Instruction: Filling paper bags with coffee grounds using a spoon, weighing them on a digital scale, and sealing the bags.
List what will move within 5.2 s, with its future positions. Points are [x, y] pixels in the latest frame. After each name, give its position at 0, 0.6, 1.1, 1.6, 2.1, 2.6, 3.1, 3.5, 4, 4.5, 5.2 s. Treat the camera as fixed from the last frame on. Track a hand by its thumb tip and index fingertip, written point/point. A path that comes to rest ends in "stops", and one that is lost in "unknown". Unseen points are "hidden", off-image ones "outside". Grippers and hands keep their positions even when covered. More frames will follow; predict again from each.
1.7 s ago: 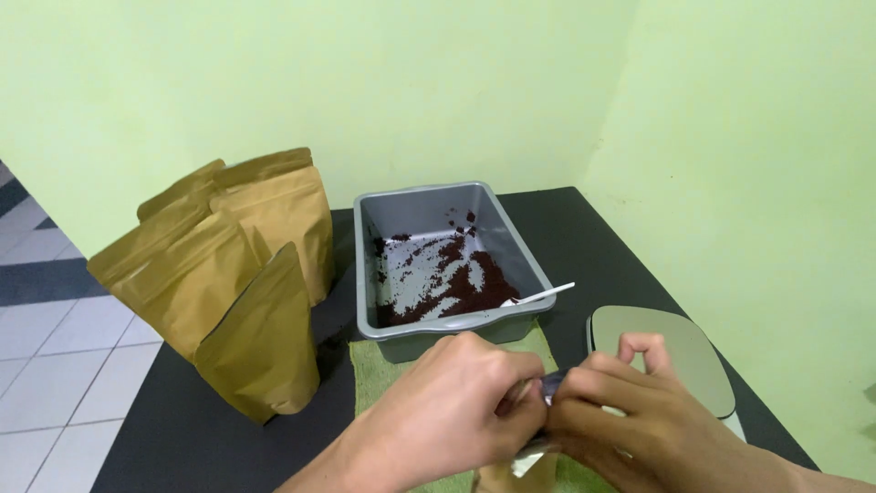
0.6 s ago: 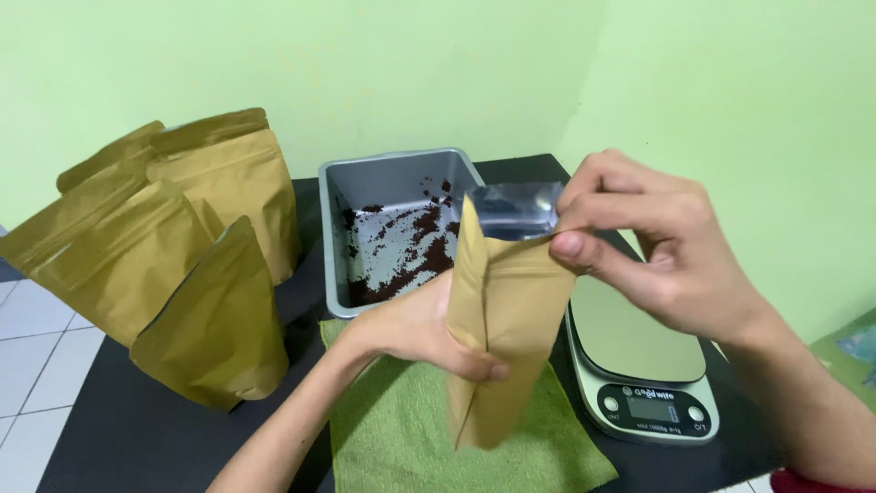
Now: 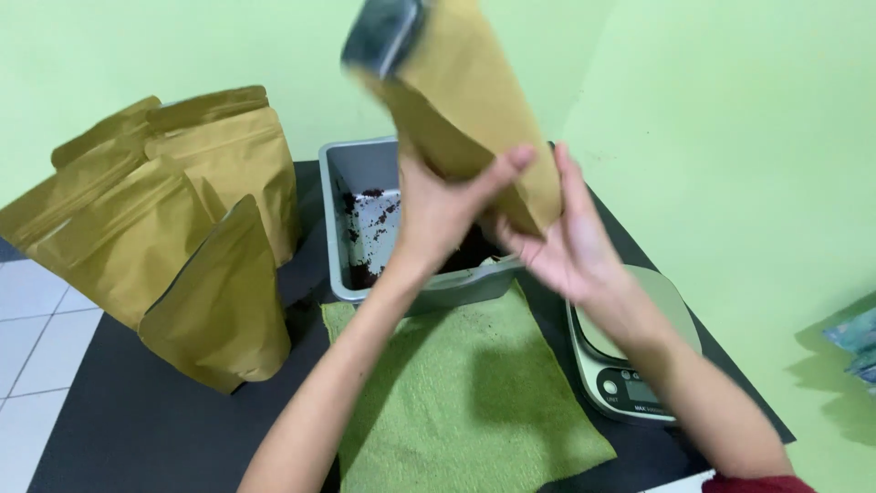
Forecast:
brown paper pouch: [465, 110] [436, 114] [438, 105] [473, 128] [476, 120] [442, 112] [459, 134] [491, 135] [487, 130] [455, 136] [546, 116]
brown paper pouch: [219, 304] [219, 304] [219, 304] [219, 304] [219, 304] [219, 304] [219, 304] [219, 304] [219, 304] [219, 304] [249, 297]
left hand: [522, 155]/[422, 79] [450, 171]/[404, 109] [451, 164]/[389, 98] [399, 127]/[383, 103] [414, 131]/[384, 100] [442, 171]/[414, 125] [448, 171]/[416, 98] [414, 127]/[378, 90] [456, 156]/[397, 92] [398, 167]/[418, 95] [270, 234]/[227, 196]
right hand: [557, 142]/[506, 157] [413, 82]/[453, 11] [423, 92]/[486, 6] [487, 86]/[534, 49] [489, 83]/[534, 46] [430, 102]/[478, 20] [442, 112]/[517, 11] [495, 72]/[549, 64] [488, 74]/[553, 49] [499, 51]/[499, 51] [557, 152]/[564, 151]

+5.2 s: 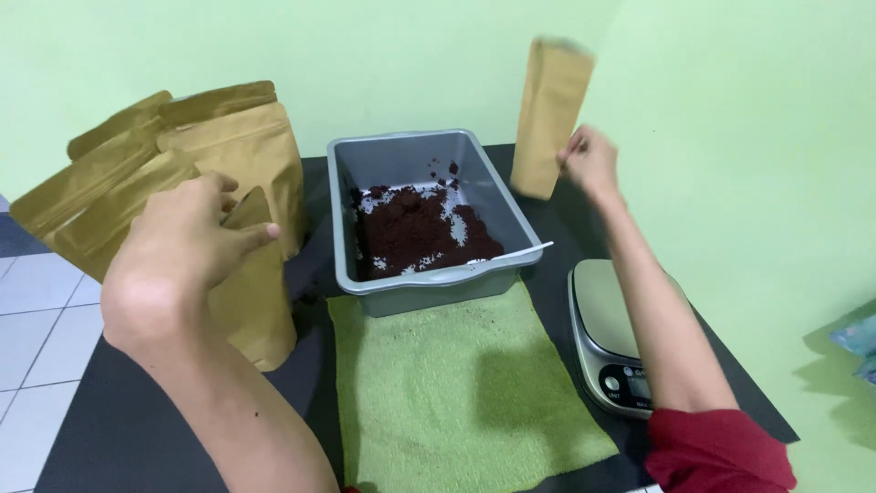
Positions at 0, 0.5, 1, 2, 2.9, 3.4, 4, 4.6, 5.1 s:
brown paper pouch: [550, 119] [538, 132] stops
brown paper pouch: [253, 294] [283, 302] [521, 397] [529, 364] [557, 350] [530, 188] [477, 120] [469, 123] [416, 104]
left hand: [275, 234]/[233, 195] [277, 265]/[252, 280] [497, 331]/[492, 368] [561, 334]/[519, 360] [544, 252]/[566, 231] [535, 244]/[552, 168] [539, 153]/[407, 31] [455, 205]/[416, 97] [437, 173]/[377, 106]
right hand: [561, 156]/[568, 154] [560, 169]/[570, 150] [578, 334]/[574, 266] [585, 322]/[572, 326] [586, 286]/[576, 287] [638, 93]/[625, 115] [529, 167]/[484, 176] [484, 100]/[514, 53] [419, 85]/[467, 17]

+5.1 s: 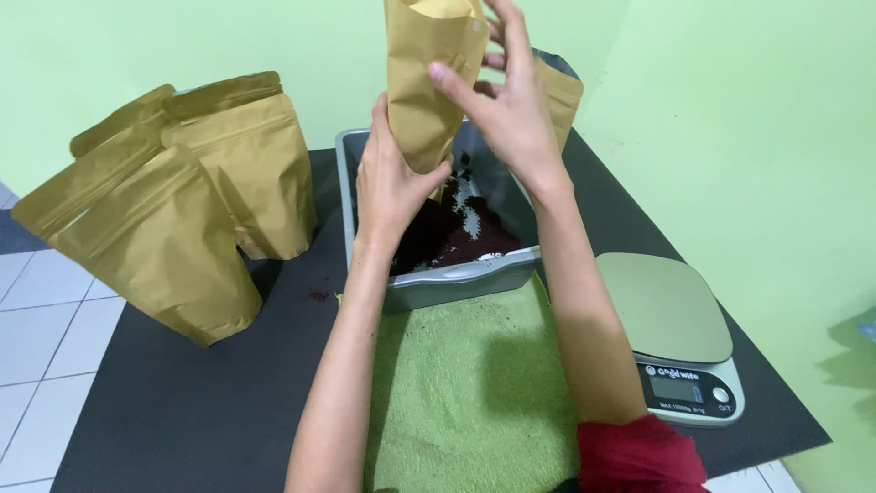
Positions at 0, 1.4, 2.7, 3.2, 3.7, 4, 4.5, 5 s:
brown paper pouch: [427, 89] [503, 103] [482, 66] [579, 137] [622, 139] [591, 131] [607, 132] [607, 132]
brown paper pouch: [164, 249] [164, 249] [164, 249] [164, 249] [164, 249] [165, 245] [299, 249] [566, 363]
left hand: [449, 161]/[385, 92] [394, 85]/[389, 61] [431, 134]/outside [416, 102]/[561, 42] unknown
right hand: [431, 68]/outside [474, 72]/[558, 47] [452, 139]/[477, 38] [636, 119]/[639, 108] [628, 173]/[629, 173] [594, 179]/[603, 170] [665, 235]/[663, 236] [604, 324]/[597, 270]

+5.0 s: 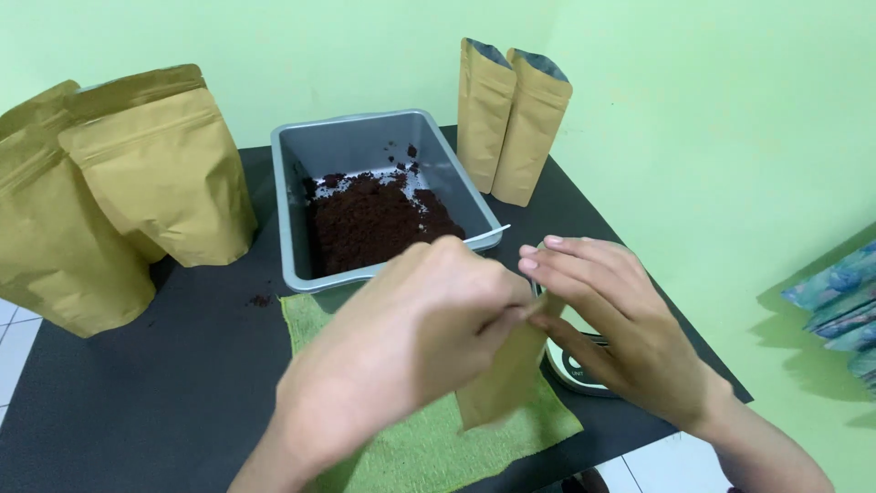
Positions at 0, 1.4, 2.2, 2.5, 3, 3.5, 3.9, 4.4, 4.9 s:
brown paper pouch: [504, 363] [513, 360] [483, 344] [505, 331] [534, 278] [520, 250] [570, 174] [462, 128] [464, 100]
left hand: [500, 311]/[484, 345] [471, 321]/[447, 341] [501, 241]/[453, 318] [479, 321]/[505, 226] [522, 371]/[577, 242] [544, 328]/[527, 171] [535, 281]/[516, 153] [483, 176]/[443, 135] [504, 154]/[315, 13]
right hand: [539, 321]/[529, 270] [598, 359]/[562, 380] [497, 369]/[480, 320] [531, 311]/[504, 293] [595, 213]/[599, 215] [559, 174]/[555, 194] [675, 88]/[706, 180] [608, 113]/[578, 74] [547, 130]/[519, 137]

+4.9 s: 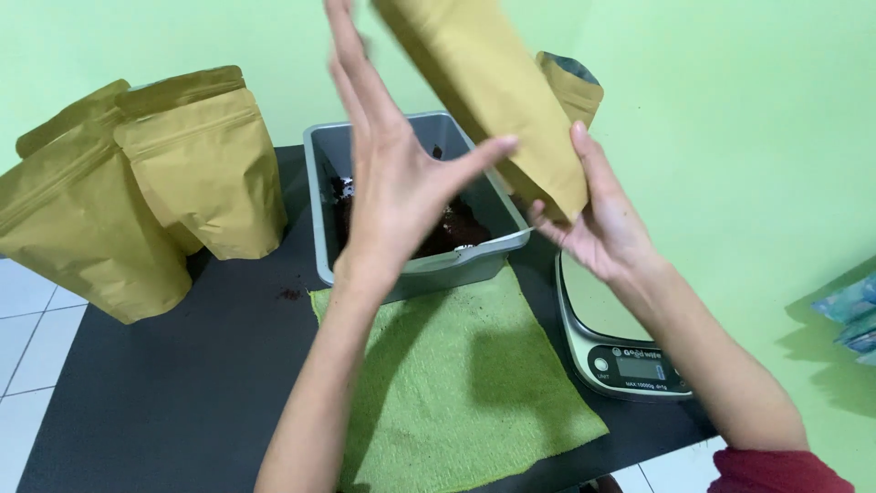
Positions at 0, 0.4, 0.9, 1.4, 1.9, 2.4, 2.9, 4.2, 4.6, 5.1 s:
brown paper pouch: [493, 96] [468, 141] [406, 87] [415, 101] [448, 102] [457, 104] [473, 96] [472, 96] [456, 105] [449, 112]
left hand: [530, 150]/[354, 10] [463, 221]/[423, 92] [422, 154]/[364, 105] [427, 165]/[392, 106] [391, 123]/[342, 77] [385, 144]/[368, 121] [386, 168]/[378, 168] stops
right hand: [572, 127]/[543, 136] [482, 120]/[502, 75] [376, 79]/outside [400, 151]/outside [407, 87]/outside [415, 61]/[502, 2] [427, 58]/[516, 6] [428, 45]/[511, 18] [423, 61]/[512, 20] [419, 59]/[497, 27]

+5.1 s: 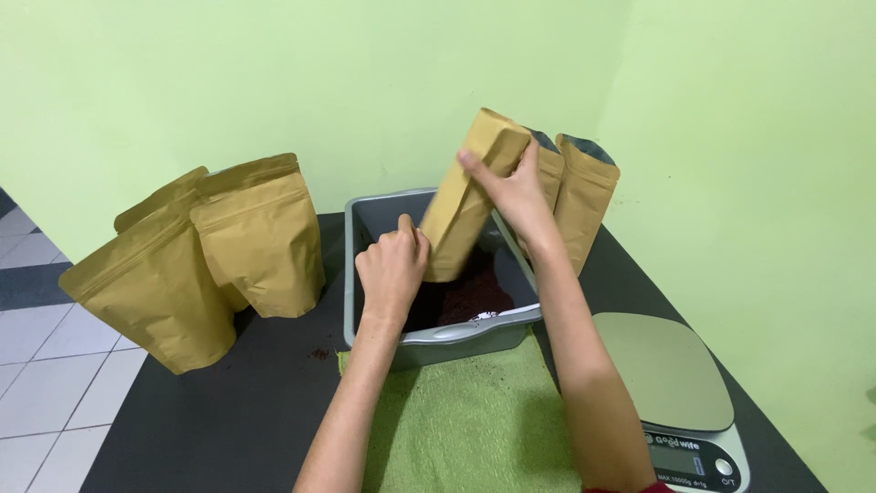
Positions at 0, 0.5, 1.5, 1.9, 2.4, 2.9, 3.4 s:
brown paper pouch: [468, 196] [479, 194] [438, 179] [477, 218] [726, 223] [642, 232] [635, 227]
brown paper pouch: [157, 290] [157, 290] [157, 290] [157, 290] [157, 290] [140, 296] [215, 270]
left hand: [413, 235]/[406, 242] [420, 212]/[405, 207] [445, 231]/[400, 168] [435, 205]/[453, 175] [238, 206]/[174, 163] [235, 224]/[219, 208] [144, 208]/[149, 196]
right hand: [442, 153]/[515, 120] [439, 155]/[510, 124] [455, 192]/[453, 112] [495, 206]/[491, 180] [756, 254]/[754, 238] [654, 258]/[653, 251] [701, 289]/[703, 304]

